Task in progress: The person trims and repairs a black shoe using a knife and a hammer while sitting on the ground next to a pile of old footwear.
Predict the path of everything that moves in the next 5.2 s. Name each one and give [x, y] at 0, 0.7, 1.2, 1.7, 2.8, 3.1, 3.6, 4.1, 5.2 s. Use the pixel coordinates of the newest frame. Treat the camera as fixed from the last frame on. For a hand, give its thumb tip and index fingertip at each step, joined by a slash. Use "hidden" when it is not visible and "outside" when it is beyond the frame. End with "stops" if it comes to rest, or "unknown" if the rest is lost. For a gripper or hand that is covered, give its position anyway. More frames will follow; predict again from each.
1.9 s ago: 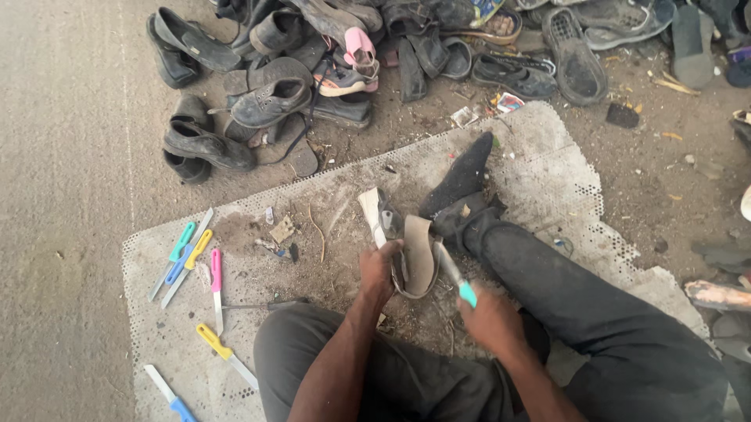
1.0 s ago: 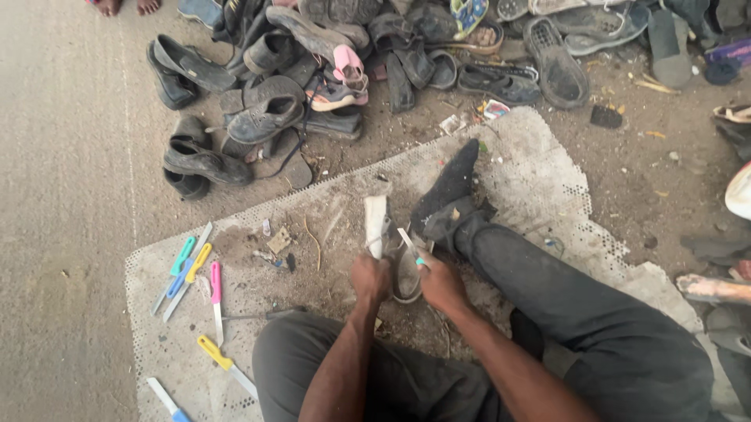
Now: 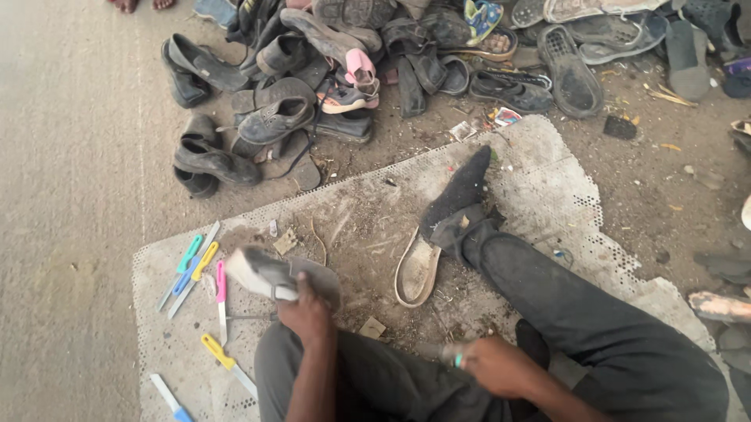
teal-handled knife: [452, 356] [478, 294] [494, 311] [441, 123] [412, 238] [445, 237] [422, 116] [347, 162] [434, 300]
beige shoe sole: [417, 270] [421, 266] [446, 318] hidden hidden hidden hidden hidden hidden
dark grey loose sole: [299, 166] [299, 166] [299, 166] [299, 166] [382, 220] [416, 261] hidden hidden hidden
black lace-up shoe: [343, 127] [343, 127] [343, 127] [343, 127] [343, 127] [343, 127] [343, 127] [338, 138] [407, 242]
left hand: [309, 278]/[309, 280] [415, 264]/[391, 264] [408, 328]/[420, 349] [375, 251]/[370, 251] [379, 271]/[377, 269] [369, 277]/[363, 282] [391, 269]/[385, 271] [385, 264]/[380, 267] [401, 287]/[394, 282]
right hand: [457, 354]/[444, 345] [460, 306]/[470, 317] [480, 324]/[484, 326] [426, 143]/[426, 133] [404, 248]/[406, 245] [442, 242]/[440, 243] [416, 122]/[423, 115] [353, 168]/[355, 162] [444, 334]/[440, 320]

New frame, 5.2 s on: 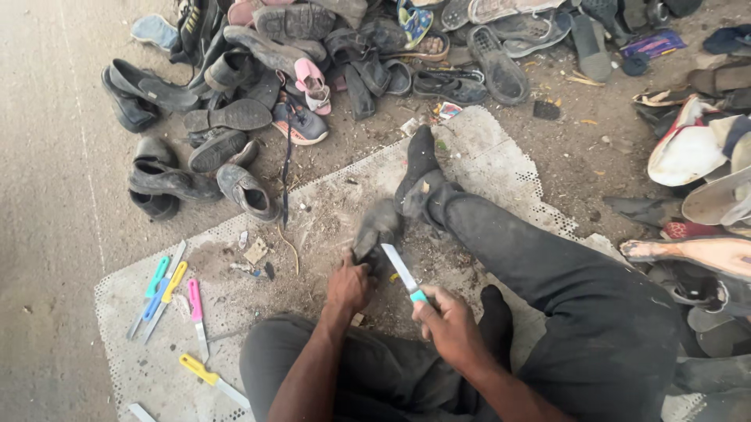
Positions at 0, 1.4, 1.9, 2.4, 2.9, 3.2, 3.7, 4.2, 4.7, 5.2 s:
teal-handled knife: [407, 279] [387, 263] [393, 290] [403, 323] [417, 319] [418, 336] [422, 329] [435, 335] [434, 324] [418, 275]
black lace-up shoe: [375, 234] [382, 241] [385, 249] [394, 255] [409, 261] [412, 265] [420, 264] [415, 257] [378, 260] [356, 243]
left hand: [374, 278]/[367, 275] [378, 267]/[375, 261] [384, 272]/[380, 265] [400, 285]/[398, 281] [409, 287]/[413, 283] [406, 288]/[410, 283] [404, 303]/[418, 294] [426, 312]/[426, 310] [419, 310]/[424, 298] [405, 264]/[403, 256]
right hand: [420, 307]/[414, 296] [400, 285]/[401, 276] [394, 297]/[396, 300] [402, 322]/[403, 321] [415, 334]/[415, 336] [414, 332]/[416, 332] [421, 342]/[419, 342] [430, 341]/[425, 342] [433, 330]/[429, 330] [419, 281]/[421, 279]

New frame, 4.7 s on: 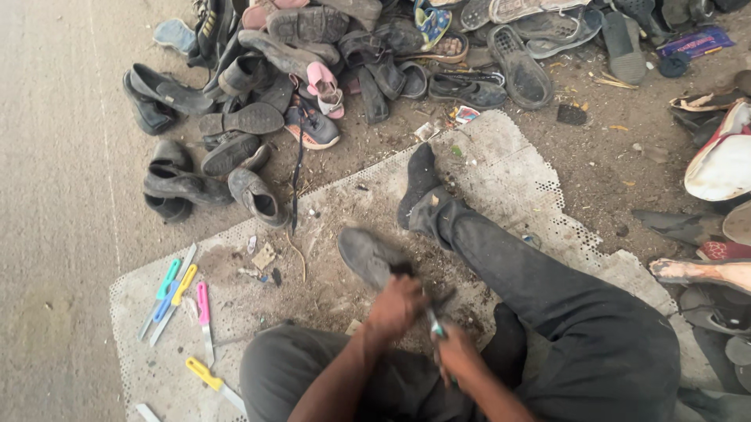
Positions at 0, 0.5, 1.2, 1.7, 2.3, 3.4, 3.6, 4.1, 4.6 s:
teal-handled knife: [435, 327] [421, 276] [408, 294] [398, 286] [419, 275] [401, 293] [401, 304] [408, 319] [421, 286]
black lace-up shoe: [378, 261] [357, 245] [355, 244] [354, 242] [353, 265] [358, 266] [362, 263] [374, 257] [379, 246]
left hand: [419, 313]/[425, 301] [407, 265]/[406, 257] [397, 255]/[397, 251] [378, 241]/[378, 238] [401, 269]/[398, 252] [397, 255]/[392, 253] [393, 250]/[387, 247] [392, 277]/[370, 269] [400, 252]/[388, 272]
right hand: [434, 333]/[430, 332] [423, 283]/[425, 279] [407, 303]/[408, 304] [399, 297]/[399, 298] [421, 282]/[420, 274] [400, 300]/[402, 299] [398, 312]/[401, 308] [410, 332]/[413, 324] [419, 296]/[421, 289]

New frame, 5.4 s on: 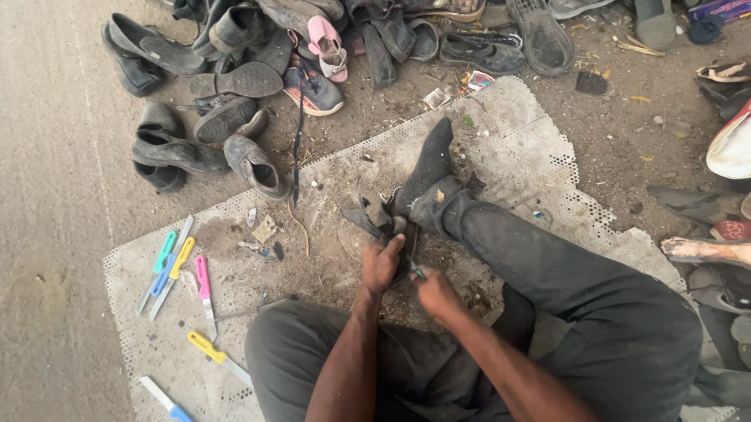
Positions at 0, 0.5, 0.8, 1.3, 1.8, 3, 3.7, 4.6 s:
teal-handled knife: [415, 268] [410, 306] [408, 298] [400, 291] [419, 272] [380, 219] [397, 292] [434, 278]
black lace-up shoe: [385, 232] [385, 238] [385, 239] [370, 240] [368, 245] [353, 241] [350, 232] [332, 257]
left hand: [398, 236]/[396, 258] [384, 234]/[382, 248] [376, 233]/[373, 255] [340, 235]/[333, 243] [381, 222]/[358, 218] [374, 223]/[369, 229] [348, 219]/[347, 228] [364, 237]/[356, 236]
right hand: [417, 281]/[417, 281] [407, 311]/[404, 313] [402, 308]/[400, 306] [407, 310]/[405, 292] [423, 295]/[427, 269] [399, 240]/[393, 226] [402, 304]/[398, 300] [445, 294]/[439, 277]

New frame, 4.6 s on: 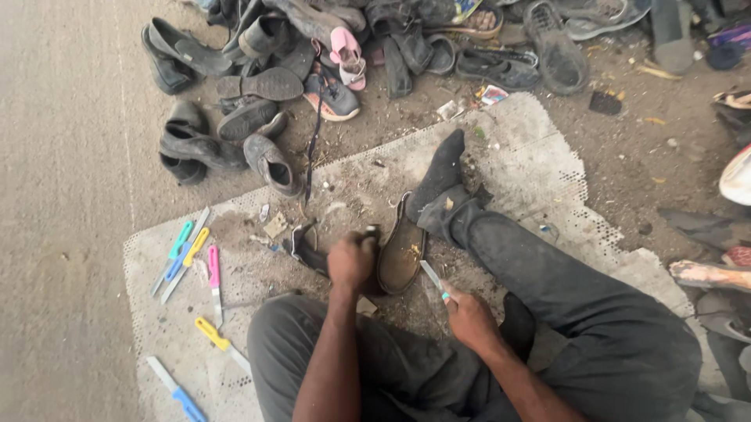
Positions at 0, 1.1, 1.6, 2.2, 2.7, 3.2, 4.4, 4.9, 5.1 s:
teal-handled knife: [437, 282] [430, 295] [428, 293] [422, 290] [445, 288] [460, 291] [450, 292] [416, 291] [422, 294]
black lace-up shoe: [338, 256] [347, 258] [324, 278] outside hidden hidden hidden hidden hidden
black sole with brown inside: [402, 250] [402, 250] [402, 250] [402, 250] [405, 254] [416, 308] hidden hidden hidden
small grey shoe: [272, 164] [272, 164] [272, 164] [272, 164] [272, 164] [272, 164] [360, 213] [380, 238] [378, 236]
left hand: [370, 238]/[363, 237] [405, 287]/[387, 251] [370, 270]/[374, 257] [694, 303]/[732, 269] [388, 267]/[380, 275] [337, 259]/[340, 268] [358, 249]/[352, 239] [374, 261]/[370, 258] [378, 262]/[372, 258]
right hand: [446, 299]/[442, 282] [437, 305]/[433, 286] [436, 302]/[429, 285] [429, 300]/[429, 284] [429, 285]/[437, 302] [442, 305]/[453, 307] [449, 294]/[449, 294] [426, 312]/[428, 296] [422, 306]/[425, 289]

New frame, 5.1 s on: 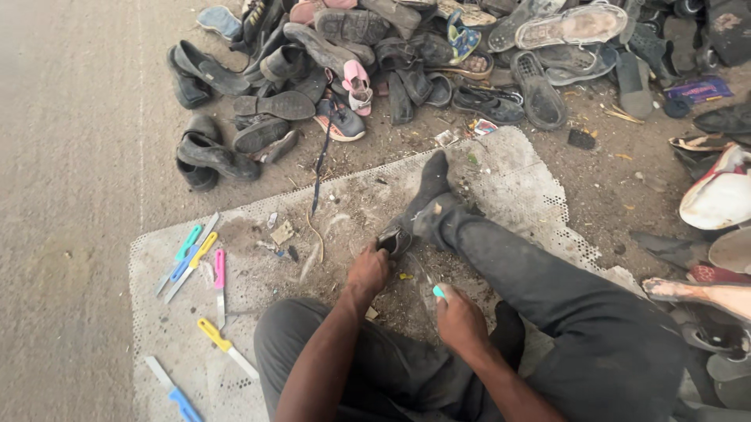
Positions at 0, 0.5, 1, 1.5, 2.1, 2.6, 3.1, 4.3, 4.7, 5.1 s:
teal-handled knife: [435, 287] [399, 252] [403, 263] [406, 276] [416, 296] [432, 283] [435, 291] [434, 278] [430, 283] [429, 277]
small grey shoe: [395, 237] [393, 232] [394, 235] [397, 236] [413, 241] [431, 246] [435, 244] [387, 259] [388, 267] [409, 247]
left hand: [391, 262]/[384, 259] [390, 264]/[393, 258] [391, 262]/[391, 261] [394, 260]/[397, 255] [418, 267]/[420, 263] [426, 264]/[435, 262] [428, 266]/[436, 265] [427, 251]/[425, 250] [417, 238]/[414, 239] [421, 257]/[410, 249]
right hand: [437, 296]/[438, 283] [411, 265]/[410, 252] [416, 278]/[413, 259] [407, 281]/[407, 281] [417, 304]/[412, 313] [427, 292]/[426, 296] [430, 297]/[427, 297] [438, 289]/[437, 285] [433, 290]/[429, 287] [430, 282]/[430, 277]

